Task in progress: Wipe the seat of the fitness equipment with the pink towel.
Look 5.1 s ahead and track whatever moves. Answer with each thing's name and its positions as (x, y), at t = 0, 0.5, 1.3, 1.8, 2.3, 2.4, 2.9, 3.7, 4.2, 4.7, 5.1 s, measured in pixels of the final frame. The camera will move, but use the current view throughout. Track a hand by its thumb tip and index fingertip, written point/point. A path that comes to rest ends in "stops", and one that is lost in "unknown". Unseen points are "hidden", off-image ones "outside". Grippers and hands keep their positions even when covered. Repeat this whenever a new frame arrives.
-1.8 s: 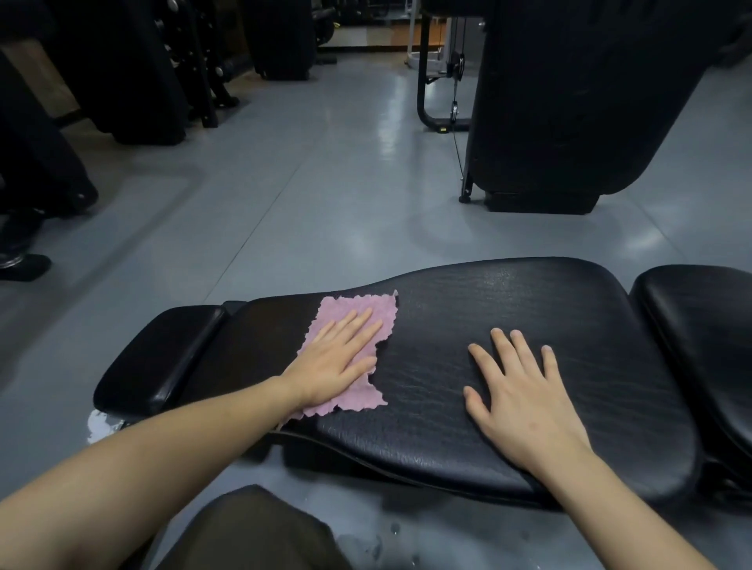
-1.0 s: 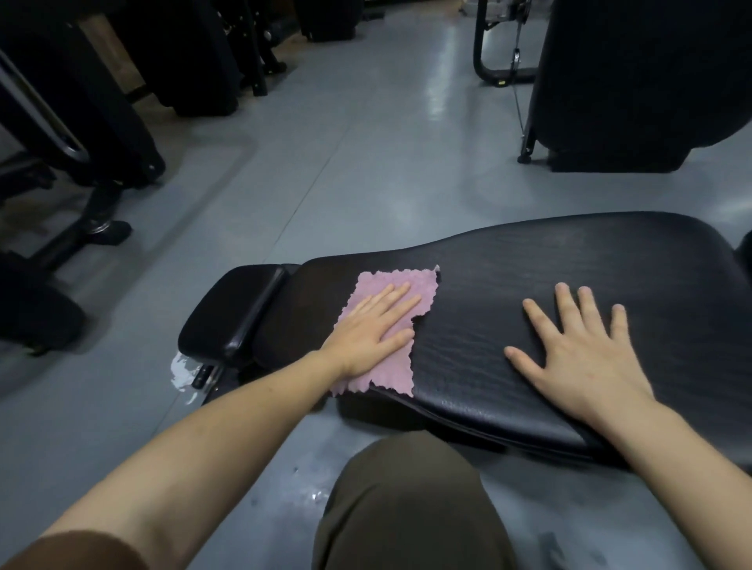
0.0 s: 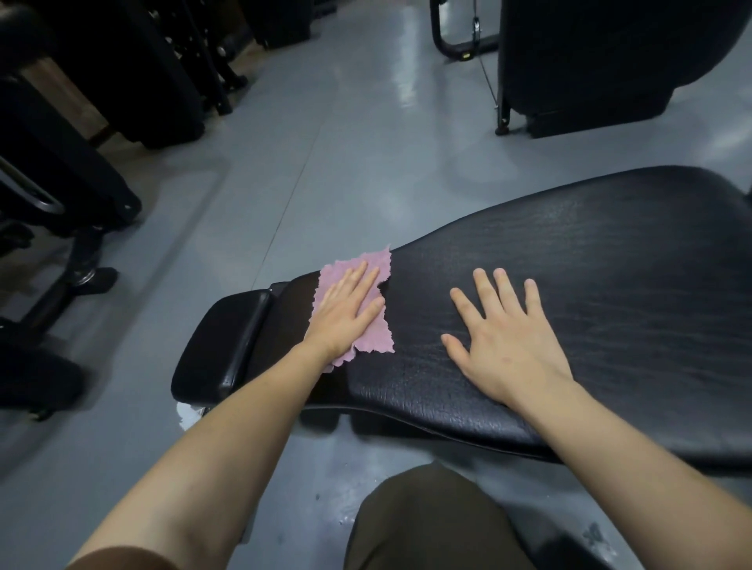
pink towel: (351, 306) (344, 349) (300, 320) (286, 352) (347, 361) (355, 362) (315, 354) (332, 359) (416, 358) (423, 368) (432, 362)
left hand: (380, 298)/(376, 268) (369, 343)/(366, 310) (318, 299)/(313, 278) (299, 335)/(290, 315) (371, 356)/(369, 323) (378, 358)/(380, 324) (340, 346)/(334, 315) (366, 418)/(363, 335) (441, 419)/(443, 349) (363, 431)/(342, 335) (361, 415)/(343, 333)
right hand: (445, 330)/(457, 281) (445, 329)/(457, 280) (451, 334)/(467, 295) (449, 332)/(465, 291) (448, 325)/(460, 282) (447, 328)/(460, 283) (446, 329)/(460, 285) (423, 357)/(428, 303) (378, 466)/(392, 337) (357, 439)/(377, 333) (372, 409)/(394, 321)

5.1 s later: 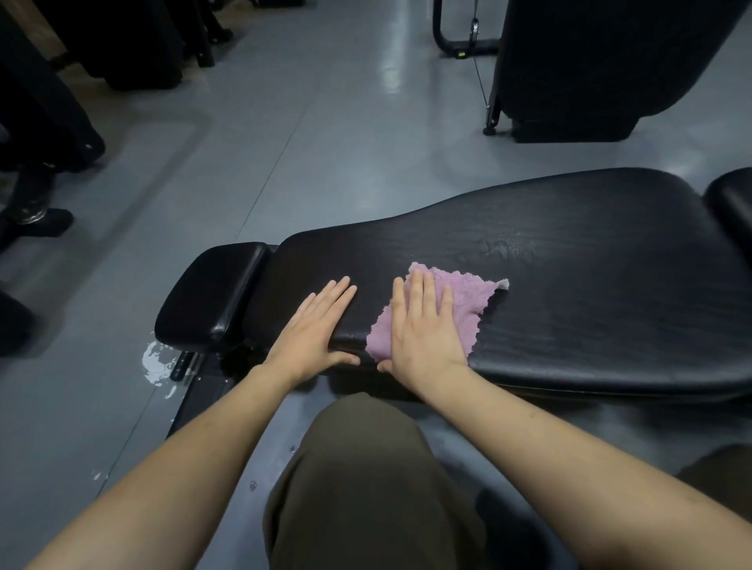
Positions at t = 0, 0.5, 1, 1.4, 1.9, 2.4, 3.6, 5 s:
pink towel: (435, 314) (502, 332) (600, 338) (676, 335) (699, 337) (584, 336) (713, 357) (699, 341)
left hand: (361, 360)/(350, 284) (361, 361)/(350, 285) (449, 382)/(460, 295) (495, 391)/(525, 300) (524, 402)/(530, 300) (530, 397)/(522, 289) (531, 405)/(524, 295) (531, 402)/(524, 295)
right hand: (373, 353)/(404, 273) (447, 385)/(469, 298) (537, 406)/(557, 302) (625, 412)/(617, 307) (632, 413)/(637, 307) (516, 390)/(530, 292) (668, 340)/(749, 310) (660, 282)/(729, 241)

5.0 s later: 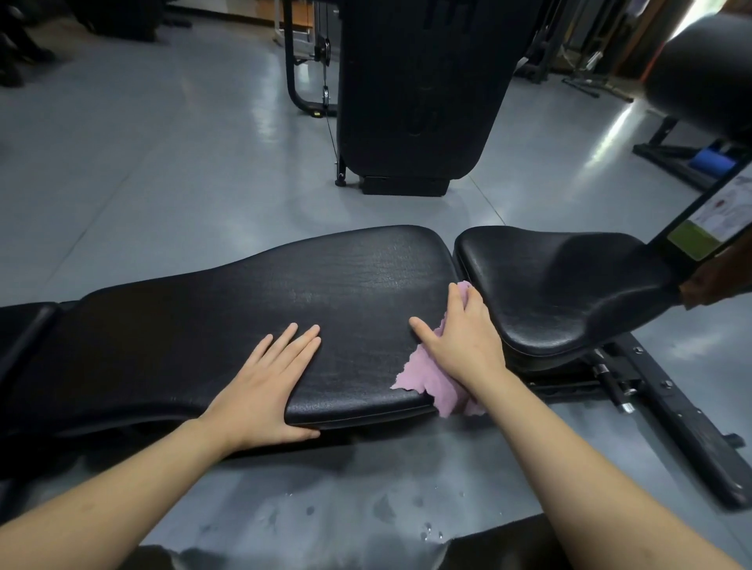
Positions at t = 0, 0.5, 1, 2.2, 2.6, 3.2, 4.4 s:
pink towel: (444, 358) (430, 301) (407, 257) (324, 263) (230, 295) (266, 286) (305, 266)
left hand: (323, 435)/(317, 337) (323, 435)/(316, 340) (322, 436)/(318, 347) (296, 372)/(314, 346) unknown
right hand: (414, 316)/(456, 281) (394, 257)/(431, 241) (355, 233)/(378, 225) (288, 237)/(308, 248) (185, 272)/(213, 275) (226, 267)/(251, 266) (265, 241)/(288, 248)

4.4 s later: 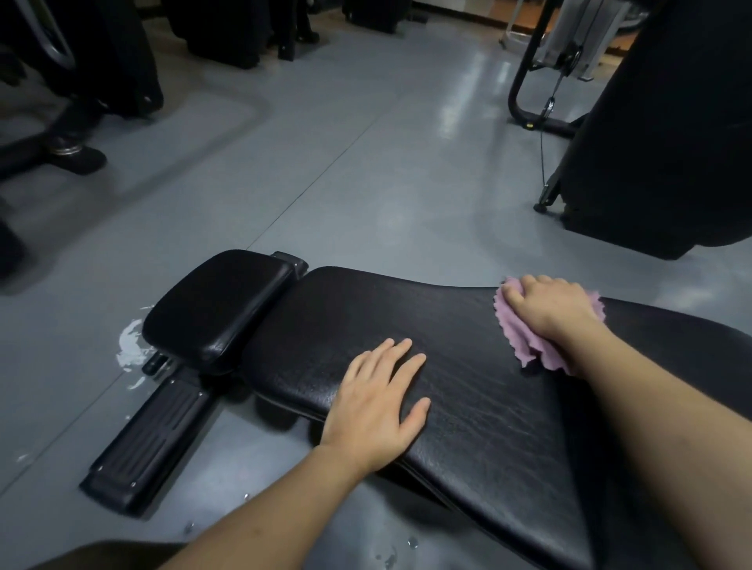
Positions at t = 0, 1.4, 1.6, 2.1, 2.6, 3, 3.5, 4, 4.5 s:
pink towel: (545, 323) (430, 322) (438, 323) (429, 314) (341, 289) (313, 288) (270, 361) (278, 348) (317, 313)
left hand: (424, 398)/(419, 359) (411, 375)/(399, 363) (402, 307)/(403, 296) (463, 306)/(453, 276) (369, 277)/(364, 269) (323, 267)/(304, 280) (273, 342)/(251, 343) (288, 323)/(263, 315) (352, 312)/(341, 282)
right hand: (512, 279)/(525, 291) (412, 271)/(427, 257) (505, 311)/(513, 288) (540, 347)/(543, 306) (478, 345)/(479, 305) (449, 353)/(441, 309) (441, 351)/(441, 314) (439, 350)/(438, 314) (447, 353)/(436, 317)

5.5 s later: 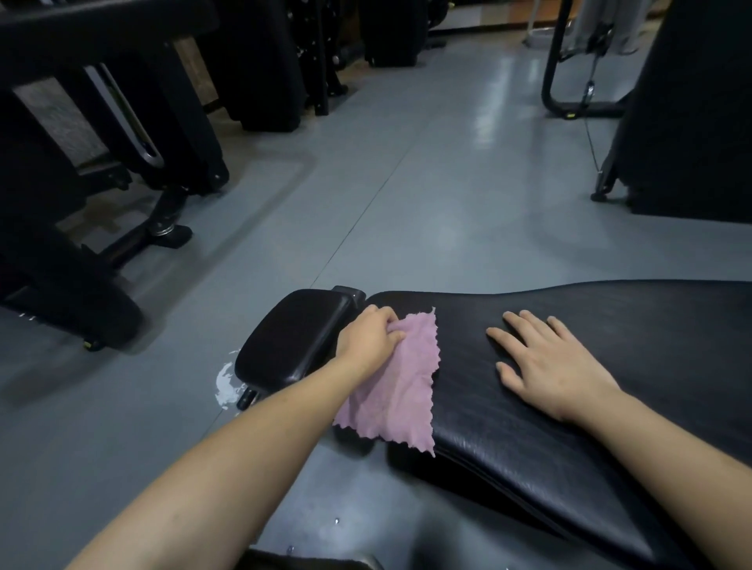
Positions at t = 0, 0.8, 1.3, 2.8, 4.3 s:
pink towel: (394, 381) (282, 406) (284, 361) (309, 340) (284, 329)
left hand: (400, 327)/(394, 325) (260, 362)/(263, 358) (283, 323)/(286, 322) (321, 330)/(322, 307) (281, 302)/(280, 306)
right hand: (502, 362)/(499, 334) (329, 388)/(333, 344) (389, 380)/(404, 357) (388, 379)/(402, 354) (388, 379)/(401, 350)

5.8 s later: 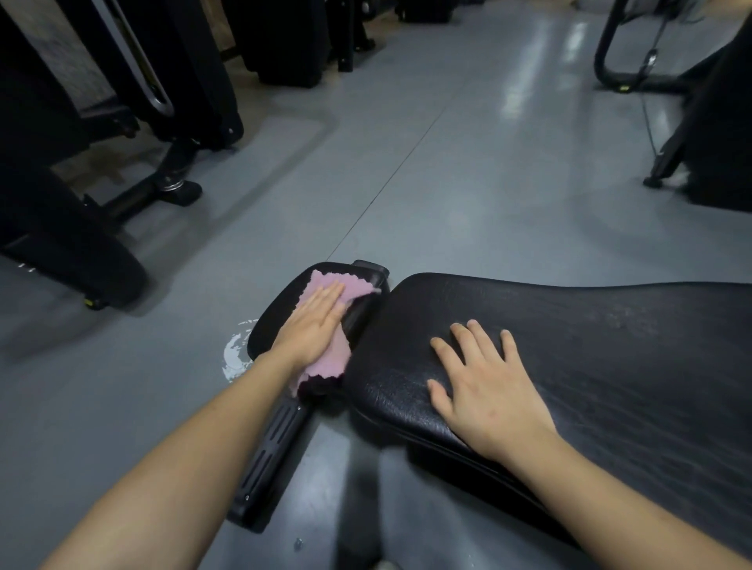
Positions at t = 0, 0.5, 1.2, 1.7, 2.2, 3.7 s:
pink towel: (329, 320) (323, 304) (322, 337) (321, 332) (316, 345) (306, 347)
left hand: (343, 304)/(345, 285) (341, 291)/(340, 271) (343, 321)/(337, 295) (344, 315)/(334, 291) (342, 339)/(325, 304) (331, 371)/(327, 325)

